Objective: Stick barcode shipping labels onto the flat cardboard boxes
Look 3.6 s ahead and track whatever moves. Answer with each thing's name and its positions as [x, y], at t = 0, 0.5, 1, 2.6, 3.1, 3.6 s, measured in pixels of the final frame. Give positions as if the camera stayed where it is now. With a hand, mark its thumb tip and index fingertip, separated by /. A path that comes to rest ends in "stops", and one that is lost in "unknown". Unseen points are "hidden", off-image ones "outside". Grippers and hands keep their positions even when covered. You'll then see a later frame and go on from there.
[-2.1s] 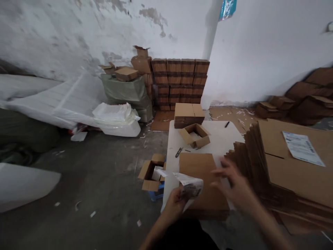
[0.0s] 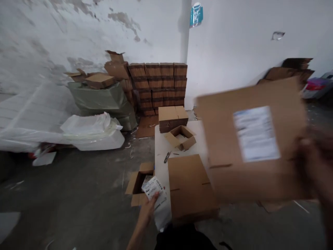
strip of barcode labels: [155, 194] [166, 186] [150, 206] [162, 195] [152, 196] [159, 195]
flat cardboard box: [252, 144] [276, 150] [276, 150] [276, 150] [276, 150] hidden
flat cardboard box: [191, 185] [191, 185] [191, 185] [191, 185] [196, 191] [281, 156]
white barcode shipping label: [256, 134] [280, 139] [280, 139] [280, 139] [280, 139] hidden
white barcode shipping label: hidden hidden hidden [188, 175] [191, 174] [278, 143]
left hand: [160, 193]/[159, 191] [175, 201]/[175, 196] [142, 196]/[147, 193] [169, 201]/[167, 197] [154, 194]/[156, 191] [163, 197]/[156, 181]
right hand: [276, 152]/[278, 142] [182, 193]/[178, 184] [189, 166]/[189, 168] [197, 181]/[203, 174] [215, 176]/[215, 170] unknown

